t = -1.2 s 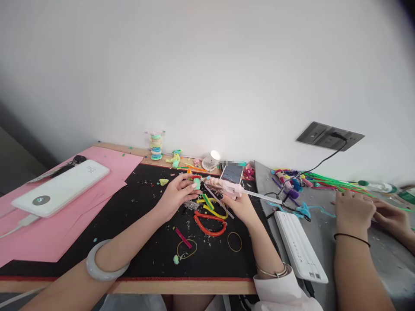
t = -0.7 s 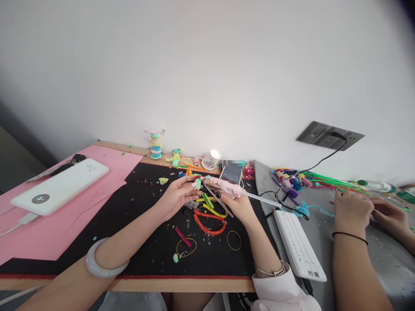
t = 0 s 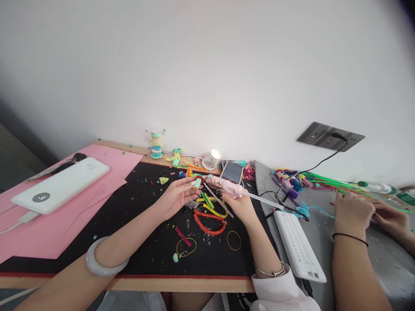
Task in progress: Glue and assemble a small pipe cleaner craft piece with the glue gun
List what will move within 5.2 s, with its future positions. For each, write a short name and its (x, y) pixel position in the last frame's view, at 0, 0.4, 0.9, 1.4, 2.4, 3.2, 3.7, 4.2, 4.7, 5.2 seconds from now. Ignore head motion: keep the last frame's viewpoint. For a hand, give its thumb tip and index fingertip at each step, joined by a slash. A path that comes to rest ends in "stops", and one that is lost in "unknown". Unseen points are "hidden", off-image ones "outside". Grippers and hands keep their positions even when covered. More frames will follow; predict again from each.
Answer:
pink hot glue gun: (228, 186) (227, 186) (227, 186) (227, 186) (227, 186) (227, 186) (227, 186) (227, 186) (230, 183) (265, 178)
right hand: (220, 193)/(216, 180) (221, 193)/(217, 182) (220, 193)/(215, 183) (221, 193)/(215, 182) (221, 193)/(216, 182) (221, 193)/(216, 182) (222, 194)/(216, 183) (222, 194)/(216, 183) (225, 191)/(223, 186) (263, 183)/(270, 181)

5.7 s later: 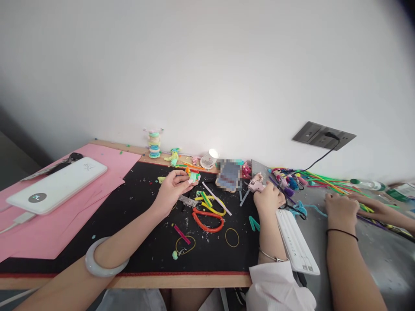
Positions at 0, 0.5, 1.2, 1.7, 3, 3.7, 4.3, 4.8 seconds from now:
mint green pipe cleaner craft piece: (194, 177) (194, 177) (194, 178) (198, 183) (200, 188) stops
pale pink pipe cleaner: (217, 199) (214, 196) (211, 181) (211, 186) (210, 189) (210, 192) stops
left hand: (194, 179)/(187, 176) (193, 181)/(185, 174) (194, 181)/(188, 174) (201, 190)/(199, 179) (203, 193)/(202, 182) (202, 189)/(204, 185) (201, 189)/(203, 183) (201, 187)/(201, 188)
right hand: (261, 192)/(268, 182) (219, 193)/(217, 190) (226, 189)/(216, 184) (218, 190)/(211, 194) (216, 192)/(211, 198) (215, 193)/(212, 201) stops

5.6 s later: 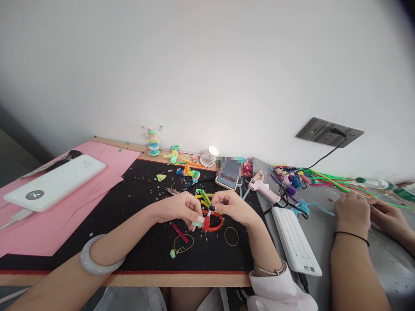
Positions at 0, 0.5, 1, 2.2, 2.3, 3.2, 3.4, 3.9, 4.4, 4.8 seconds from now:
mint green pipe cleaner craft piece: (199, 224) (201, 213) (197, 190) (199, 192) stops
pale pink pipe cleaner: (209, 213) (207, 206) (205, 194) stops
left hand: (203, 221)/(201, 220) (207, 214)/(199, 211) (201, 187)/(195, 190) (200, 192)/(197, 193) (201, 193)/(197, 193) (199, 192)/(201, 188) (199, 192)/(202, 190) stops
right hand: (212, 209)/(216, 211) (210, 203)/(213, 206) (213, 196)/(205, 198) (209, 195)/(211, 201) (209, 196)/(211, 201) (209, 197)/(209, 200) (208, 197)/(209, 200) (208, 197)/(210, 201) stops

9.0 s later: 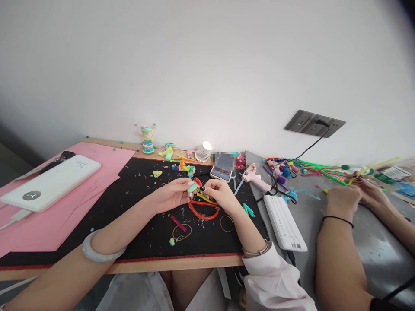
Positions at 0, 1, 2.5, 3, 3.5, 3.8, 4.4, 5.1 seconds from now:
mint green pipe cleaner craft piece: (193, 187) (193, 188) (196, 204) (193, 183) (191, 180) (192, 179) (194, 183) (195, 215)
pale pink pipe cleaner: (200, 188) (200, 189) (199, 196) (199, 182) (197, 180) (197, 179) (199, 187) (198, 207)
left hand: (193, 185)/(195, 184) (194, 185)/(196, 185) (200, 203)/(192, 202) (194, 182)/(188, 186) (191, 180)/(186, 181) (190, 179)/(189, 177) (193, 182)/(197, 183) (197, 212)/(195, 210)
right hand: (201, 189)/(206, 195) (201, 189)/(205, 193) (202, 190)/(200, 188) (205, 186)/(200, 188) (204, 186)/(200, 189) (204, 185)/(203, 189) (201, 189)/(206, 193) (199, 209)/(198, 209)

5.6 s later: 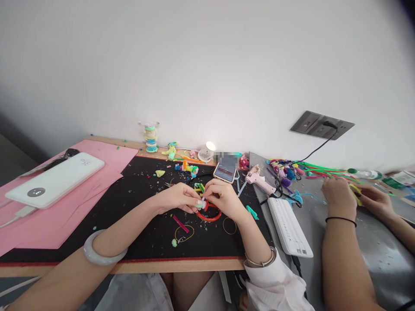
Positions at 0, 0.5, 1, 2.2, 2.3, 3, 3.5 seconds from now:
mint green pipe cleaner craft piece: (202, 204) (202, 200) (202, 195) (202, 188) (201, 184) (198, 181) (201, 188)
pale pink pipe cleaner: (204, 199) (204, 196) (204, 192) (207, 183) (206, 182) (204, 184) (205, 190)
left hand: (203, 204)/(204, 205) (205, 200)/(205, 202) (204, 194)/(203, 195) (203, 188)/(201, 188) (200, 184)/(199, 183) (196, 181)/(197, 179) (199, 188)/(202, 188)
right hand: (207, 194)/(203, 200) (208, 193)/(202, 196) (208, 190)/(208, 194) (217, 179)/(210, 179) (214, 178)/(209, 183) (206, 181)/(209, 189) (205, 183)/(208, 191)

